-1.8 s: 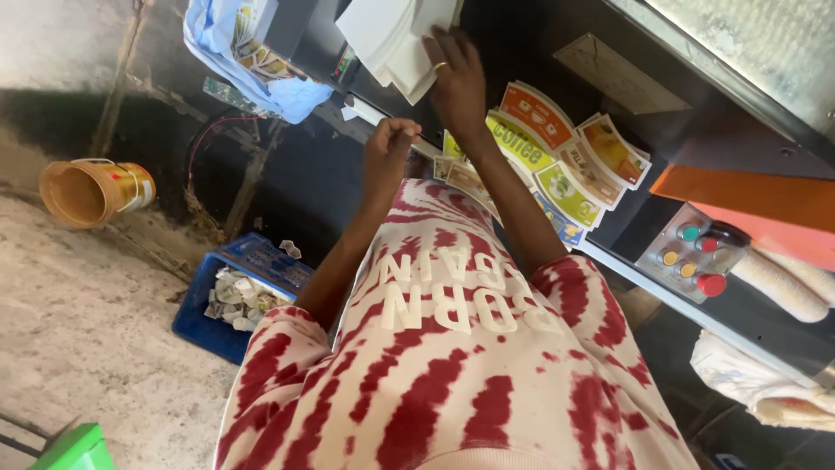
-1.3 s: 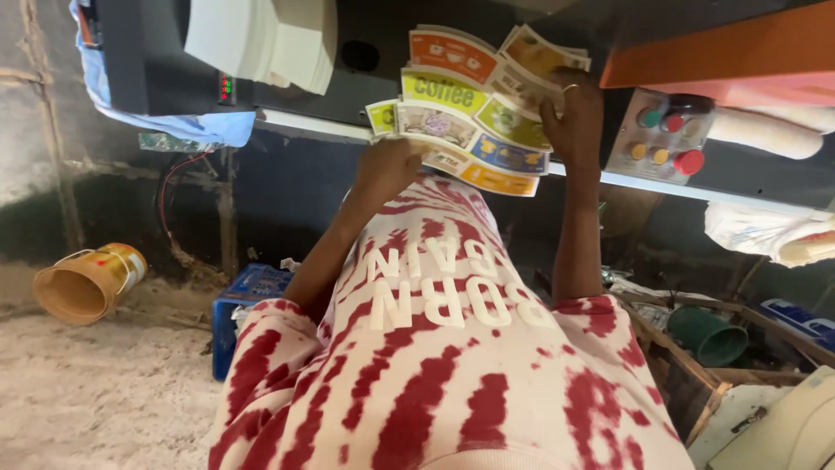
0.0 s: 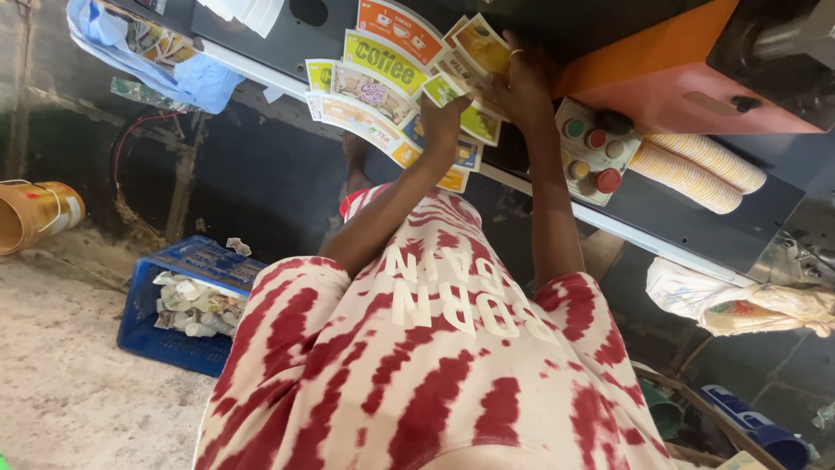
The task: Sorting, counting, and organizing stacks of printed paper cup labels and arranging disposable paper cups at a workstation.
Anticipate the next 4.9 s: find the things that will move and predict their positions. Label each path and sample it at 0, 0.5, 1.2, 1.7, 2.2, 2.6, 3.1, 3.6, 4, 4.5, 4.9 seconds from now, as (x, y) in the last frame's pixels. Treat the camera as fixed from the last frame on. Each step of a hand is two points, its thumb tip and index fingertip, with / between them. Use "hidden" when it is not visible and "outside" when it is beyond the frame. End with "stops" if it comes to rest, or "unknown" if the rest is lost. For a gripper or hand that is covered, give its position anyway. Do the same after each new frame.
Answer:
bundle of printed cup labels: (472, 81) (486, 106) (464, 128) (511, 119) (483, 120) (458, 117) (453, 109) (442, 82) (331, 88) (299, 5) (284, 21)
left hand: (467, 98)/(449, 81) (467, 100)/(462, 91) (451, 113)/(454, 108) (409, 35)/(410, 40) (458, 142)/(463, 110) (438, 130)/(444, 77) (423, 109)/(448, 83) (424, 105)/(402, 51) (296, 90)/(345, 86) (289, 90)/(293, 81) (319, 77)/(313, 52)
right hand: (492, 78)/(507, 33) (512, 98)/(512, 87) (458, 130)/(479, 86) (494, 108)/(526, 91) (493, 127)/(550, 88) (475, 134)/(498, 104) (471, 128)/(477, 104) (448, 106)/(453, 89) (368, 100)/(347, 100) (325, 8)/outside (330, 6)/(336, 8)

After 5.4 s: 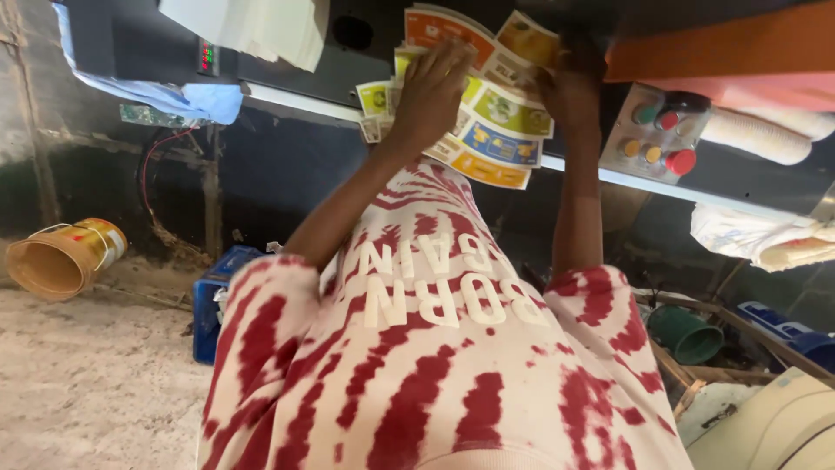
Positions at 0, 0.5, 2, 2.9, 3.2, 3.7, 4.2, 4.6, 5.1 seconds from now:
bundle of printed cup labels: (519, 74) (521, 81) (510, 72) (557, 108) (572, 129) (651, 130) (625, 153) (631, 166) (609, 154)
left hand: (457, 84)/(466, 55) (456, 56)/(478, 18) (456, 20)/(450, 10) (440, 67)/(426, 29) (445, 65)/(428, 30) (441, 50)/(427, 13) (522, 123)/(554, 60) (481, 104)/(533, 123) (541, 109)/(541, 111)
right hand: (537, 71)/(555, 48) (511, 65)/(528, 43) (503, 100)/(509, 65) (558, 116)/(582, 98) (582, 141)/(620, 126) (661, 143)/(720, 118) (594, 155)/(645, 120) (594, 163)/(637, 132) (583, 140)/(611, 114)

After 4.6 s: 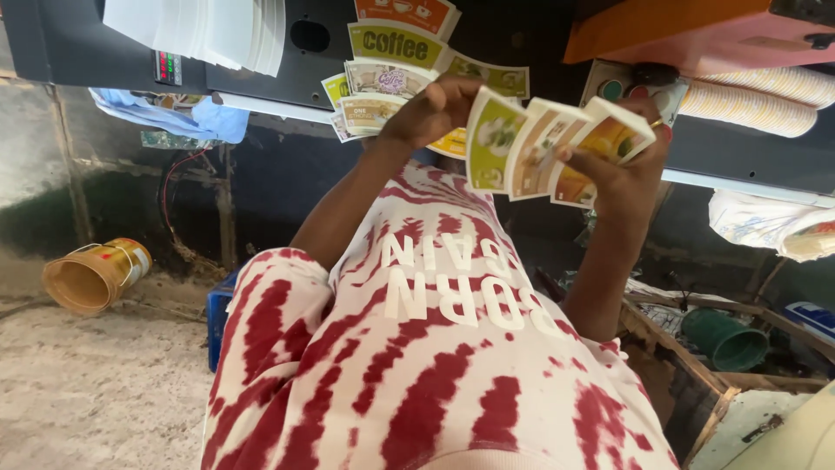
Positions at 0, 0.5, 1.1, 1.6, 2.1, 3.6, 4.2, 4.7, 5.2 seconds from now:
bundle of printed cup labels: (548, 148) (529, 135) (531, 144) (504, 147) (496, 152) (446, 123) (455, 119) (465, 120) (456, 121)
left hand: (436, 97)/(499, 115) (498, 100)/(502, 102) (503, 97)/(511, 105) (500, 110)/(500, 109) (479, 104)/(484, 112) (422, 130)/(436, 97) (435, 133)/(440, 82) (447, 135)/(457, 97) (431, 138)/(444, 95)
right hand: (556, 152)/(599, 118) (549, 130)/(579, 102) (545, 137)/(576, 112) (544, 127)/(556, 128) (515, 126)/(521, 98) (456, 139)/(473, 88) (466, 140)/(488, 99) (450, 146)/(486, 88) (469, 143)/(496, 101)

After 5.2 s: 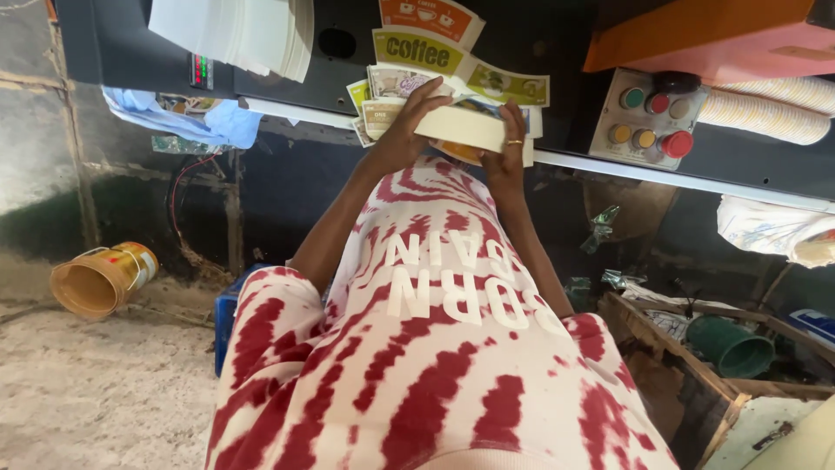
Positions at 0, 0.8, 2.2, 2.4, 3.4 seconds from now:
bundle of printed cup labels: (463, 127) (454, 112) outside outside hidden
left hand: (439, 143)/(452, 101) (429, 125)/(423, 64) (314, 10)/(308, 10) (303, 9)/(299, 3) (365, 126)/(360, 125)
right hand: (476, 148)/(503, 107) (484, 151)/(491, 113) outside outside outside

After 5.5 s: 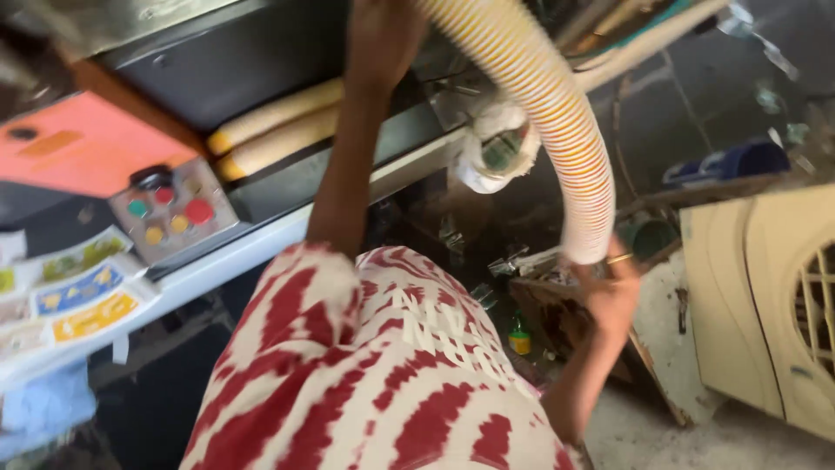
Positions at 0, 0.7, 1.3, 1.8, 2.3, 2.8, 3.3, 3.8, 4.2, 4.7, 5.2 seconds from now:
tall stack of yellow paper cups: (581, 176) (283, 134) (249, 163) (253, 153) (239, 155) (227, 156) (227, 155) (231, 152) (224, 155) stops
tall stack of yellow paper cups: (489, 33) (322, 112) (206, 158) (266, 129) (282, 159) stops
right hand: (570, 259)/(594, 227) (373, 117)/(343, 77) (241, 142)/(243, 129) (316, 147)/(302, 104) (321, 176)/(314, 157) (302, 118)/(300, 102) (305, 122)/(305, 104) (215, 152)/(188, 141) (211, 164)/(166, 150) (193, 159)/(170, 151) (238, 149)/(217, 154)

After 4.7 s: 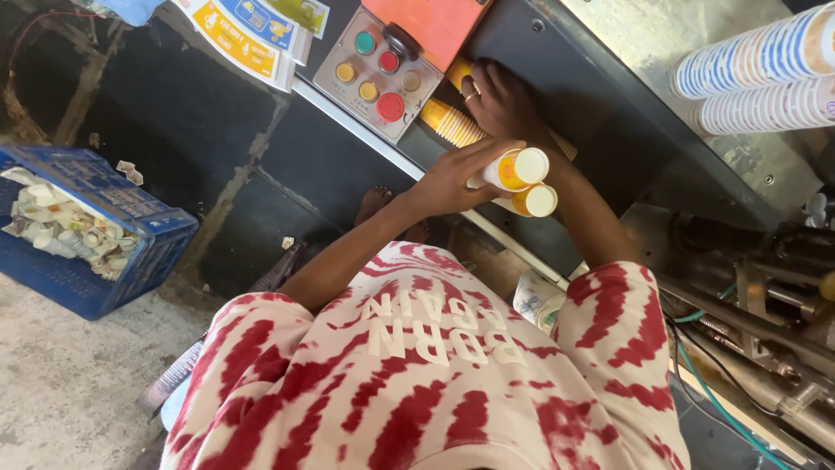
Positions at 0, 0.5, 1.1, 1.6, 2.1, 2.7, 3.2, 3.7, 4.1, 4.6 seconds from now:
tall stack of yellow paper cups: (517, 170) (515, 170) (519, 175) (516, 190) (507, 184) (502, 182) (504, 184) (501, 178) (503, 182) (496, 181)
few nested yellow paper cups: hidden hidden hidden hidden hidden (578, 213) (534, 219) (557, 211) (532, 216) (516, 189)
left hand: (505, 197)/(520, 142) (503, 197)/(522, 145) (508, 203)/(525, 151) (513, 217)/(525, 169) (507, 214)/(515, 164) (499, 211)/(508, 165) (496, 208)/(515, 161) stops
right hand: (470, 101)/(472, 81) (501, 141)/(486, 120) (561, 158)/(562, 148) (582, 211)/(579, 195) (574, 242)/(588, 208) (535, 220)/(585, 205) (511, 228)/(544, 214) (536, 220)/(567, 209) (521, 226)/(549, 218) (494, 197)/(520, 178)

